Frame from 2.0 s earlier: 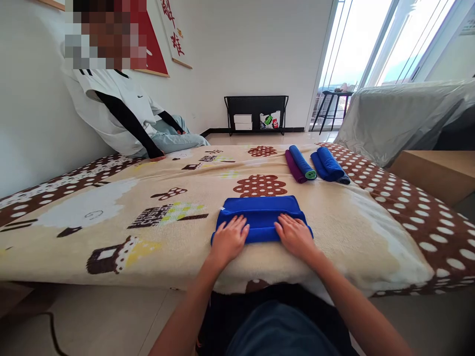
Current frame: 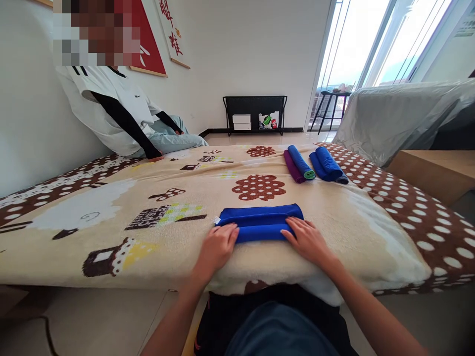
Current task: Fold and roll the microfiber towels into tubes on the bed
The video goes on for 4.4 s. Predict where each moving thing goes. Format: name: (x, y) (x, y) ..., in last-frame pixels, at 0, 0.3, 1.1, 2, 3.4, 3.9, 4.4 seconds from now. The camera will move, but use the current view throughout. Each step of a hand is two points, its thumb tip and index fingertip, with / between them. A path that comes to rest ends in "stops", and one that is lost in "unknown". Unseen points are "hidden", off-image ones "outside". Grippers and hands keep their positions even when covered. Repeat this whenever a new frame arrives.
left hand: (238, 232)/(241, 228) (261, 234)/(263, 225) (247, 225)/(249, 221) (236, 223)/(239, 222) (218, 220)/(216, 208) (222, 236)/(230, 226) (228, 229)/(235, 226)
right hand: (282, 233)/(283, 222) (275, 231)/(271, 223) (274, 221)/(272, 217) (295, 215)/(293, 214) (305, 214)/(302, 204) (297, 230)/(287, 224) (290, 226)/(284, 224)

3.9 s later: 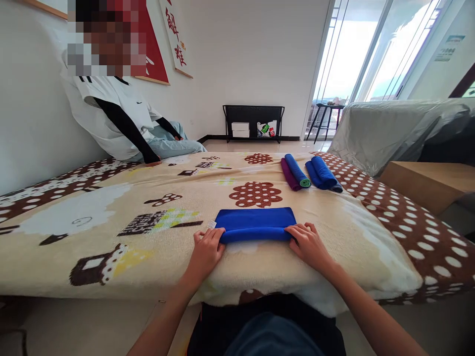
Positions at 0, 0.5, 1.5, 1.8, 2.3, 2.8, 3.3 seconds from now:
blue microfiber towel: (255, 224) (255, 234) (255, 222) (255, 223) (258, 219) (291, 178) (274, 160)
left hand: (219, 243)/(227, 233) (225, 236)/(232, 233) (246, 226)/(251, 216) (240, 234)/(240, 216) (233, 227)/(231, 216) (268, 234)/(269, 220) (264, 223)/(261, 205)
right hand: (293, 238)/(284, 231) (287, 233)/(281, 231) (269, 222)/(263, 214) (275, 231)/(269, 215) (286, 225)/(284, 215) (287, 145)/(283, 142) (268, 130)/(273, 131)

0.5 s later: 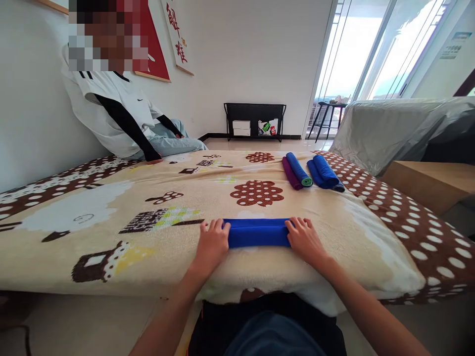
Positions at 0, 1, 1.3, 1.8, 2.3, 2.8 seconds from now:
blue microfiber towel: (256, 232) (256, 220) (256, 221) (260, 218) (294, 176) (276, 157)
left hand: (226, 234)/(234, 231) (247, 224)/(252, 214) (242, 232)/(242, 214) (235, 225)/(233, 214) (270, 232)/(270, 219) (265, 221)/(263, 203)
right hand: (289, 232)/(283, 229) (271, 221)/(264, 212) (276, 229)/(271, 213) (288, 224)/(286, 214) (292, 143)/(287, 139) (271, 127)/(277, 128)

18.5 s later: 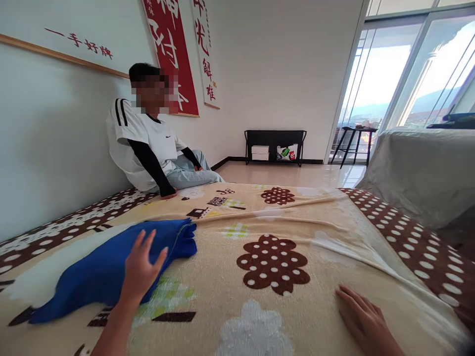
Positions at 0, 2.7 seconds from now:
blue microfiber towel: (115, 265) (311, 323)
left hand: (154, 252)/(146, 237) (320, 308)/(312, 310)
right hand: (342, 315)/(335, 294) (309, 320)/(311, 332)

